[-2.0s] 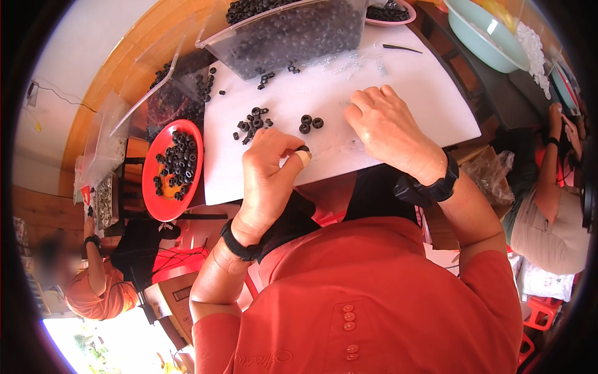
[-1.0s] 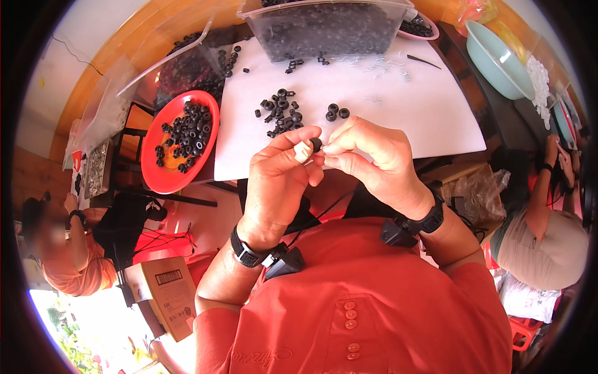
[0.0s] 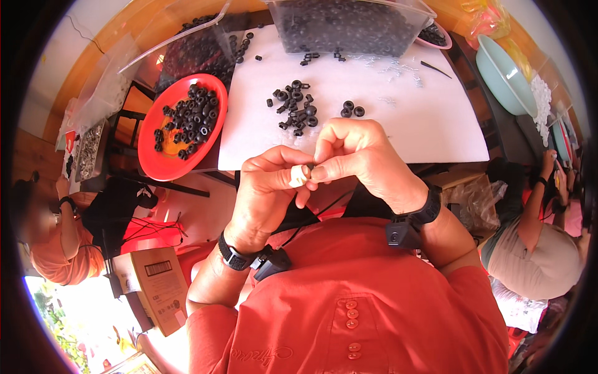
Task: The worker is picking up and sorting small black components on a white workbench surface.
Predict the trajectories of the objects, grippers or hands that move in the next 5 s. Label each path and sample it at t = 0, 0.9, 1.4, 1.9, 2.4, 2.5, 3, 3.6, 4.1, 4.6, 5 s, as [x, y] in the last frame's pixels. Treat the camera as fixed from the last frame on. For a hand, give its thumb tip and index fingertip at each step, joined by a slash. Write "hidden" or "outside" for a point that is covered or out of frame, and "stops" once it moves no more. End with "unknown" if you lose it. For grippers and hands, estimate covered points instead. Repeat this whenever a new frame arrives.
black round plastic cap: [309, 170] [265, 156] [275, 147] [287, 142] [293, 139] [292, 139] [296, 144] [299, 144] [296, 147] stops
small black cylindrical insert: hidden hidden hidden hidden hidden hidden [319, 144] [301, 130] [296, 136] [294, 137] [296, 141]
left hand: [301, 168]/[308, 158] [252, 156]/[266, 145] [265, 148]/[277, 137] [281, 143]/[289, 130] [288, 140]/[293, 127] [287, 141]/[293, 126] [293, 146]/[298, 132] [297, 147]/[298, 137] [294, 150]/[293, 139] [290, 147]/[291, 138] unknown
right hand: [316, 171]/[327, 163] [318, 130]/[313, 127] [324, 141]/[326, 141] [324, 143]/[327, 140] [329, 144]/[326, 142] [329, 143]/[327, 141] [326, 147]/[328, 142] [303, 133]/[311, 129] [301, 135]/[304, 135] [297, 139]/[305, 143] [308, 145]/[311, 142]

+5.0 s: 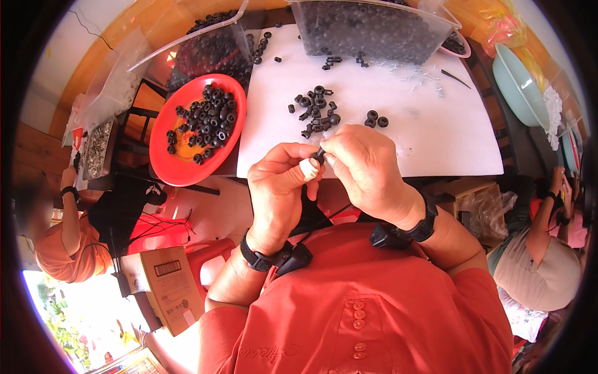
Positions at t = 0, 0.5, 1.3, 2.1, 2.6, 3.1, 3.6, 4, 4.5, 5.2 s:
black round plastic cap: [317, 157] [319, 160] [327, 169] [320, 172] hidden hidden hidden hidden hidden hidden
small black cylindrical insert: [320, 151] [324, 156] [330, 163] hidden hidden hidden hidden hidden hidden hidden
black round plastic cap: [344, 129] [344, 129] [344, 129] [344, 129] [344, 129] [344, 129] [344, 129] [344, 129] [344, 129] [357, 158]
right hand: [332, 155]/[336, 154] [321, 166]/[336, 163] [327, 173]/[343, 169] [338, 186]/[348, 172] [411, 111]/[404, 105] [421, 113]/[421, 108] [411, 110]/[408, 105] [404, 124]/[409, 120] [402, 128]/[408, 123] [368, 154]/[383, 153]

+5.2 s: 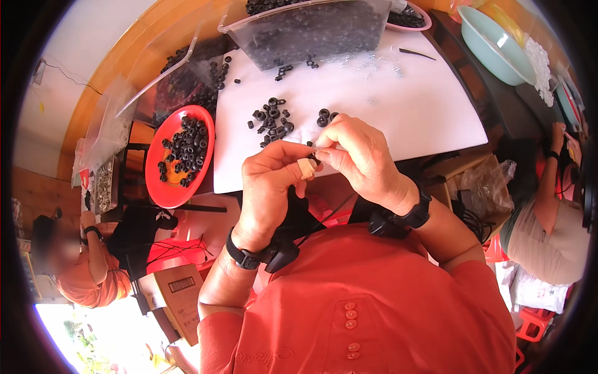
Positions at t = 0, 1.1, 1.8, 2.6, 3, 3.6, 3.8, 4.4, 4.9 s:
black round plastic cap: [314, 159] [290, 163] [275, 153] [277, 153] [279, 155] [279, 154] [277, 155] [295, 152] [296, 155]
small black cylindrical insert: [309, 143] [309, 143] [309, 143] [309, 142] hidden hidden hidden [304, 138] [297, 148]
left hand: [310, 162]/[311, 152] [289, 164]/[293, 156] [273, 155]/[277, 143] [275, 154]/[277, 144] [277, 157]/[279, 146] [276, 157]/[280, 142] [276, 157]/[278, 143] [291, 154]/[297, 144] [294, 157]/[297, 146]
right hand: [319, 154]/[331, 149] [323, 147]/[319, 137] [316, 152]/[318, 151] [324, 142]/[322, 139] [315, 146]/[310, 142] [317, 144]/[312, 141] [316, 146]/[311, 142] [311, 137]/[315, 134] [300, 147]/[306, 146]

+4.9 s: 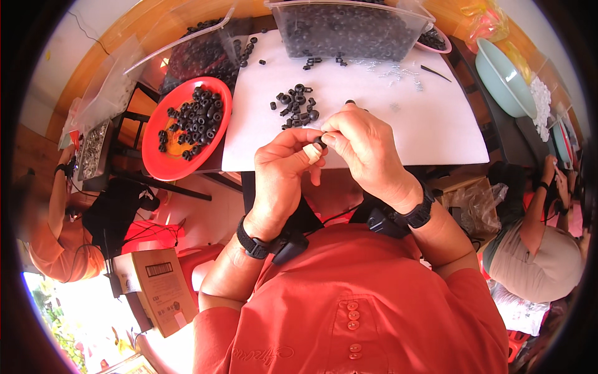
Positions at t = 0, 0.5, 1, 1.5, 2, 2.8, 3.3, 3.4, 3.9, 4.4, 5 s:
black round plastic cap: [320, 142] [316, 144] [316, 142] [317, 144] [318, 146] [316, 145] [329, 160] [332, 165] hidden hidden hidden
left hand: [318, 144]/[321, 134] [315, 141]/[319, 134] [313, 141]/[317, 135] [312, 143]/[316, 136] [318, 146]/[317, 141] [312, 141]/[316, 134] [325, 154]/[330, 162] [328, 156]/[332, 166] [207, 109]/[214, 107] [292, 138]/[293, 127] [331, 148]/[332, 139]
right hand: [327, 134]/[334, 134] [324, 128]/[326, 132] [329, 133]/[327, 133] [330, 147]/[330, 141] [330, 147]/[334, 141] [323, 158]/[329, 150] [327, 167]/[342, 158] [328, 170]/[342, 163] [400, 102]/[397, 97] [392, 104]/[395, 101] [382, 108]/[386, 106]

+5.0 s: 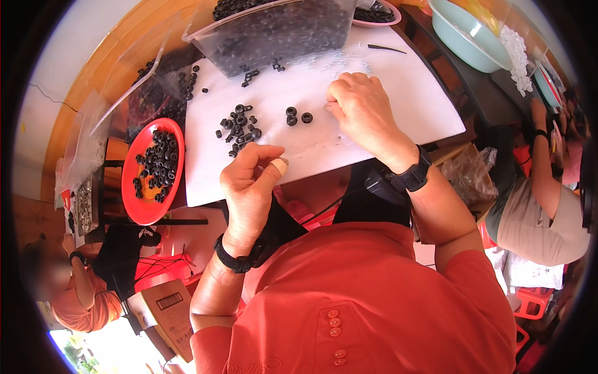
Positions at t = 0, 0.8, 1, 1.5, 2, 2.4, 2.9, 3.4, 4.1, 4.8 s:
black round plastic cap: [306, 118] [306, 118] [306, 118] [306, 118] [306, 118] [306, 118] [306, 118] [306, 118] [319, 140] [299, 166]
tiny metal spring: hidden [306, 125] [302, 121] [305, 124] [311, 123] [311, 127] [317, 124] [325, 122] [327, 133] [300, 156]
left hand: [281, 162]/[280, 153] [299, 126]/[305, 127] [295, 124]/[302, 125] [310, 137]/[301, 121] [314, 138]/[305, 128] [314, 139]/[307, 132] [294, 137]/[302, 141] [305, 121]/[309, 129] [312, 148]/[315, 134] [299, 169]/[299, 161]
right hand: [331, 103]/[334, 100] [312, 125]/[314, 122] [307, 124]/[309, 119] [310, 119]/[312, 121] [317, 120]/[318, 123] [317, 124]/[318, 125] [336, 115]/[330, 108] [330, 125]/[329, 123] [334, 132]/[338, 130] [309, 153]/[314, 153]

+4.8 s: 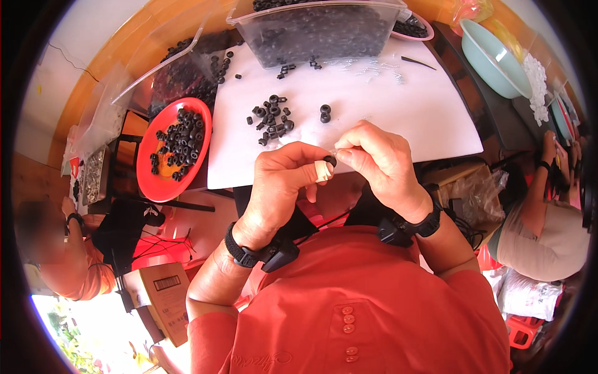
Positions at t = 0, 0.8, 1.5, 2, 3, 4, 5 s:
black round plastic cap: [329, 162] [287, 184] [247, 175] [262, 161] [289, 152] [296, 154] [295, 155]
small black cylindrical insert: hidden hidden hidden [286, 140] [293, 137] [297, 149] [296, 151]
left hand: [329, 165]/[328, 157] [281, 180]/[284, 171] [243, 179]/[247, 165] [257, 166]/[261, 152] [284, 156]/[287, 144] [294, 156]/[296, 147] [293, 157]/[294, 149]
right hand: [342, 151]/[348, 151] [293, 195]/[280, 177] [294, 148]/[294, 147] [301, 143]/[300, 141] [300, 137]/[307, 131] [305, 151]/[311, 152] [306, 155]/[311, 152]

